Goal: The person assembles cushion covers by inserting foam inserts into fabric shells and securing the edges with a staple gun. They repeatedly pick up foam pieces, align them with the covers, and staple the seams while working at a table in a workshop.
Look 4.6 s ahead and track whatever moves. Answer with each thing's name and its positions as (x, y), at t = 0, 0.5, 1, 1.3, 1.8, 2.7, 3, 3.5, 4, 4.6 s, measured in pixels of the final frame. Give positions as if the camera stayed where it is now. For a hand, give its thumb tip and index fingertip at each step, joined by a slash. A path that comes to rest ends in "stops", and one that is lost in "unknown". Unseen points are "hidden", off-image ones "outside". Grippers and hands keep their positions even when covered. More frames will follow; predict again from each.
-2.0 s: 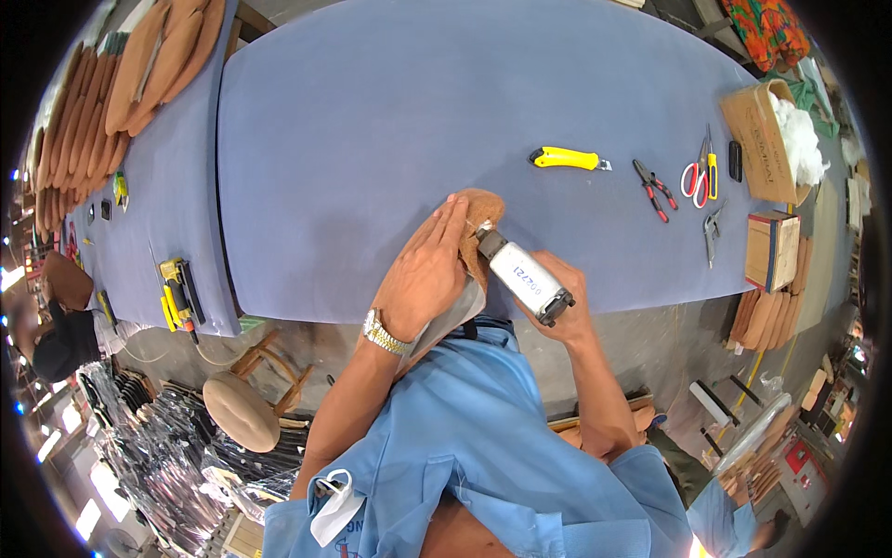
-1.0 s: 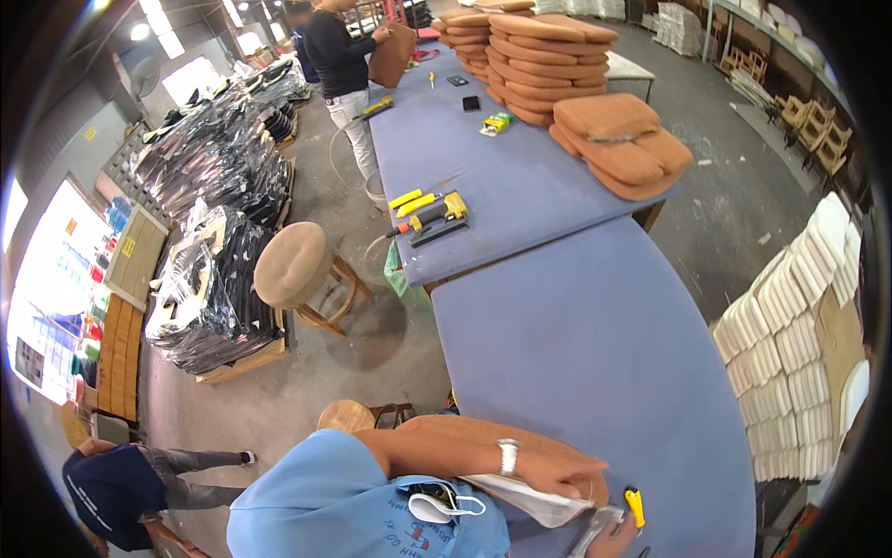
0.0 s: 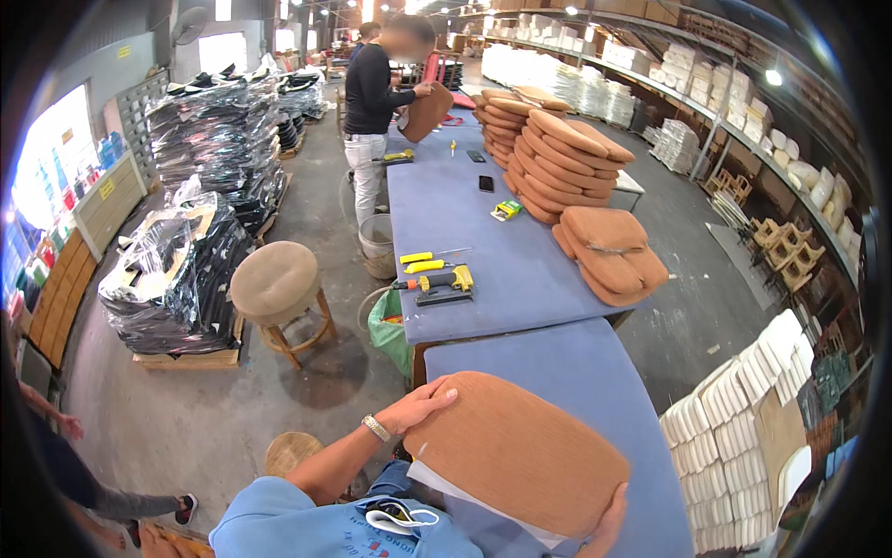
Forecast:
brown fabric-covered cushion: (516, 453) (474, 509) outside outside hidden hidden outside stops
left hand: (458, 392)/(466, 384) (456, 399)/(457, 411) (509, 496)/(503, 497) outside unknown
right hand: (624, 489)/(606, 481) outside outside unknown

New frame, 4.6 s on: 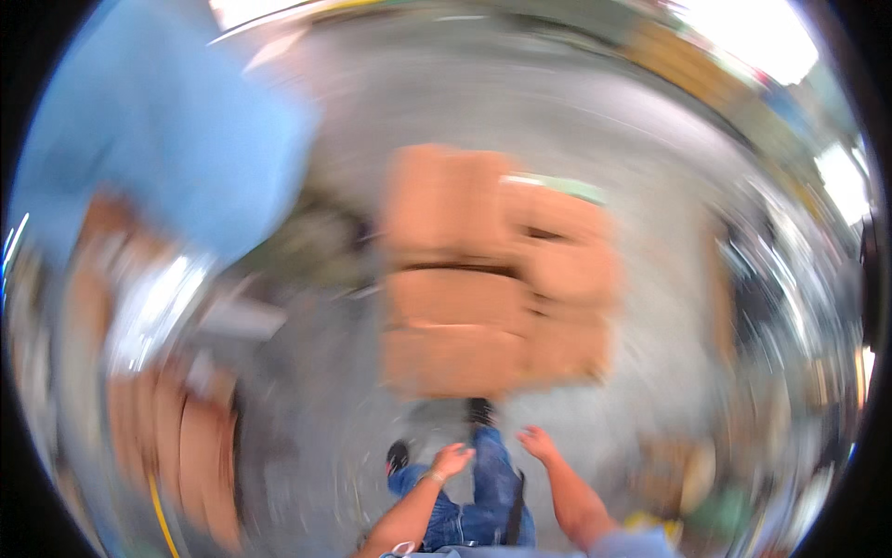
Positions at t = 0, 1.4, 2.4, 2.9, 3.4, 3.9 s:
left hand: (472, 447)/(460, 439) (563, 472)/(555, 461) (675, 510)/(671, 503) (685, 553)/(682, 550) outside outside
right hand: (514, 430)/(524, 425) outside outside outside outside outside

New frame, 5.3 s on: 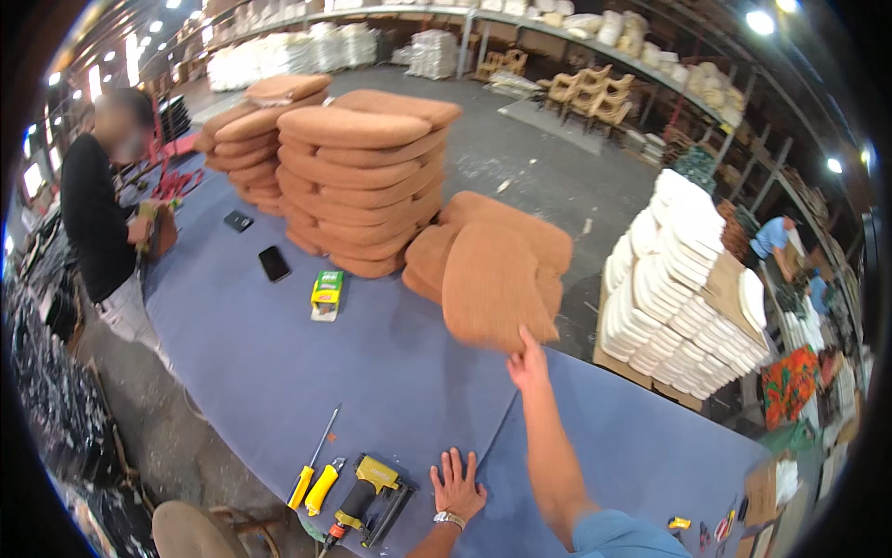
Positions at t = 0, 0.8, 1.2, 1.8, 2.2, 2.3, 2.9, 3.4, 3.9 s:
brown cushion with open white-lined cover: (495, 289) (608, 547) (663, 535) outside (714, 557) (709, 557) outside outside outside
silver pneumatic staple gun: outside outside outside outside outside outside outside (666, 547) (690, 543)
yellow utility knife: (679, 523) (679, 523) (679, 523) (679, 523) (675, 525) (673, 523) (707, 522) stops
left hand: (480, 486)/(470, 455) outside/(585, 552) (648, 554)/(629, 532) outside (694, 540)/(717, 505) (700, 533)/(729, 495) (705, 534)/(730, 505) (712, 531)/(688, 537) outside
right hand: (523, 327)/(523, 329) (641, 545)/(620, 554) (676, 552)/(673, 545) (690, 538)/(694, 535) (666, 526)/(672, 508) (664, 524)/(669, 507) (697, 527)/(705, 519) outside/(668, 543) outside/(695, 541)

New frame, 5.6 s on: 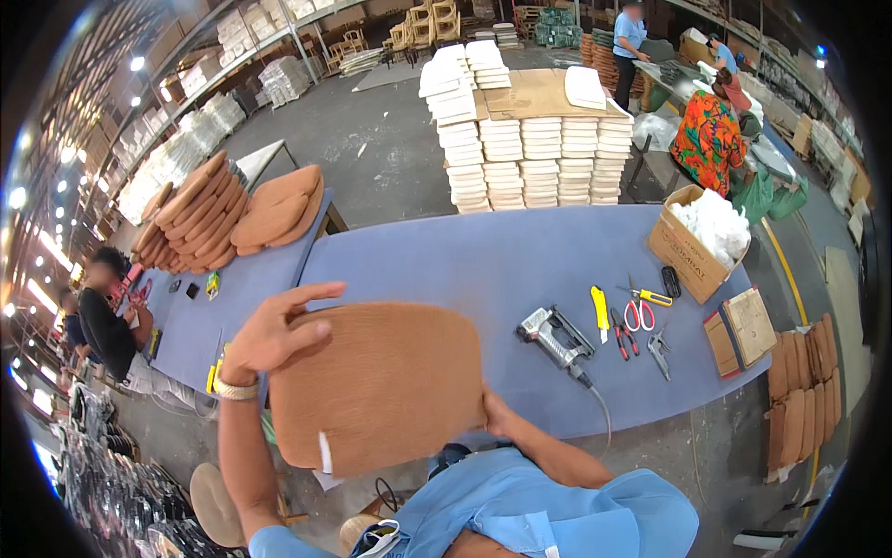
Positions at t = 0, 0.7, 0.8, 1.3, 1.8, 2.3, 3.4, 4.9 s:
brown cushion with open white-lined cover: (379, 386) (453, 311) (452, 308) (449, 315) (448, 347) (451, 347) (427, 370) (477, 303)
left hand: (326, 334)/(335, 303) (425, 301)/(421, 268) (425, 296)/(419, 263) (435, 315)/(436, 290) (422, 289)/(423, 286) (422, 297)/(434, 294) (306, 357)/(331, 354) (453, 333)/(442, 311)
right hand: (481, 375)/(463, 385) (475, 278)/(466, 241) (477, 266)/(466, 236) (477, 267)/(461, 244) (435, 277)/(437, 264) (433, 270)/(416, 261) (538, 329)/(539, 333) (524, 213)/(507, 232)

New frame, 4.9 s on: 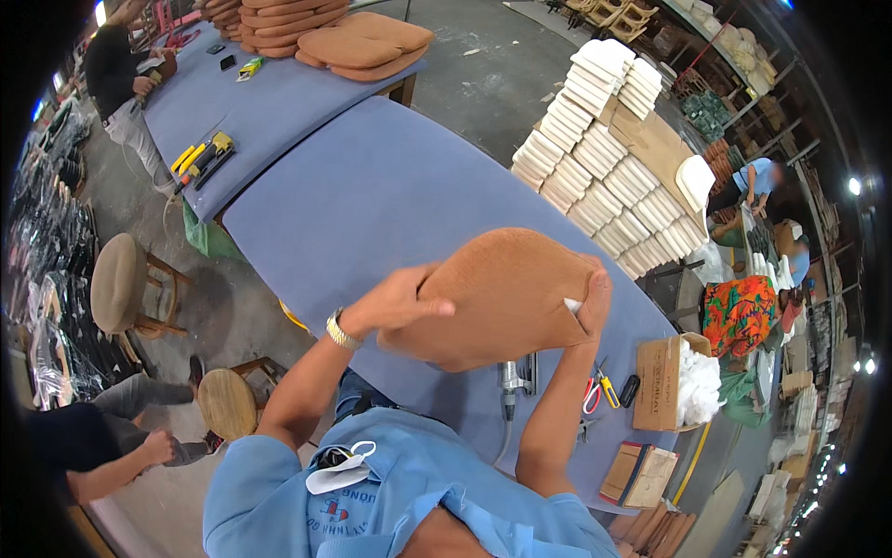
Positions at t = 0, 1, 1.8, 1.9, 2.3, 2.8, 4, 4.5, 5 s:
brown cushion with open white-lined cover: (495, 300) (504, 296) (468, 309) (454, 310) (431, 296) (429, 299) (461, 261) (468, 249) (475, 255)
left hand: (456, 313)/(454, 275) (442, 324)/(445, 250) (466, 288)/(453, 261) (467, 286)/(452, 261) (447, 286)/(452, 248) (457, 228)/(445, 223) (505, 212)/(508, 224) (494, 210)/(506, 204) (495, 207)/(498, 212)
right hand: (604, 267)/(570, 261) (608, 252)/(595, 278) (519, 274)/(521, 280) (497, 270)/(504, 272) (460, 275)/(465, 263) (464, 280)/(466, 262) (507, 213)/(502, 231) (506, 213)/(495, 226) (503, 208)/(497, 225)

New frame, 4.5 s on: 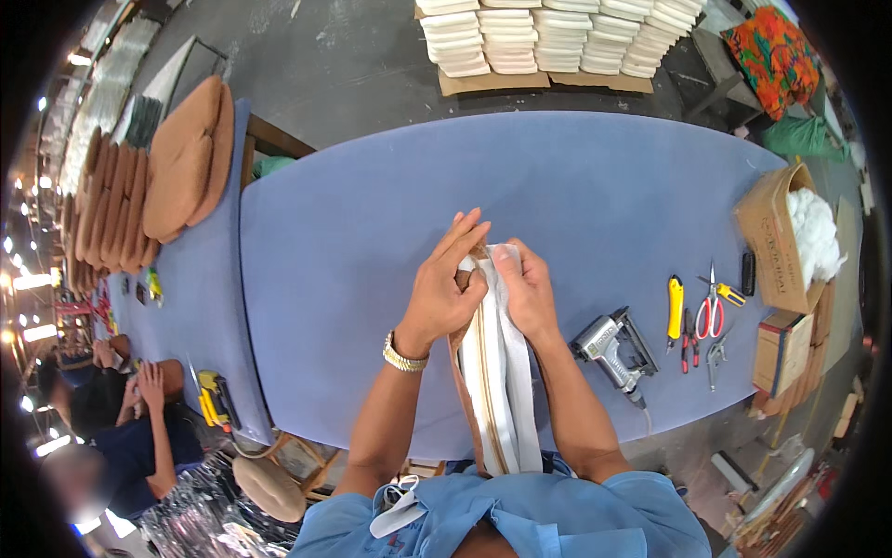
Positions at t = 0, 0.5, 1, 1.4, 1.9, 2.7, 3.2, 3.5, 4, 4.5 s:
brown cushion with open white-lined cover: (491, 356) (505, 353) (478, 345) (446, 345) (429, 356) (436, 343) (438, 339) (436, 337) (444, 334) (452, 330)
silver pneumatic staple gun: (615, 353) (615, 353) (615, 353) (615, 353) (615, 353) (621, 349) (598, 316) (517, 312) (499, 300) (488, 294)
left hand: (479, 257)/(486, 227) (478, 247)/(485, 243) (452, 281)/(462, 278) (418, 304)/(425, 297) (364, 271)/(384, 257) (439, 276)/(449, 236) (444, 286)/(453, 233) (443, 290)/(456, 233) (458, 289)/(460, 226) (468, 209)/(482, 260)
right hand: (498, 248)/(498, 271) (489, 251)/(499, 268) (485, 303)/(490, 309) (437, 260)/(430, 236) (402, 279)/(410, 242) (612, 376)/(633, 338) (574, 340)/(584, 284) (506, 326)/(478, 265) (494, 330)/(459, 252) (476, 343)/(465, 252)

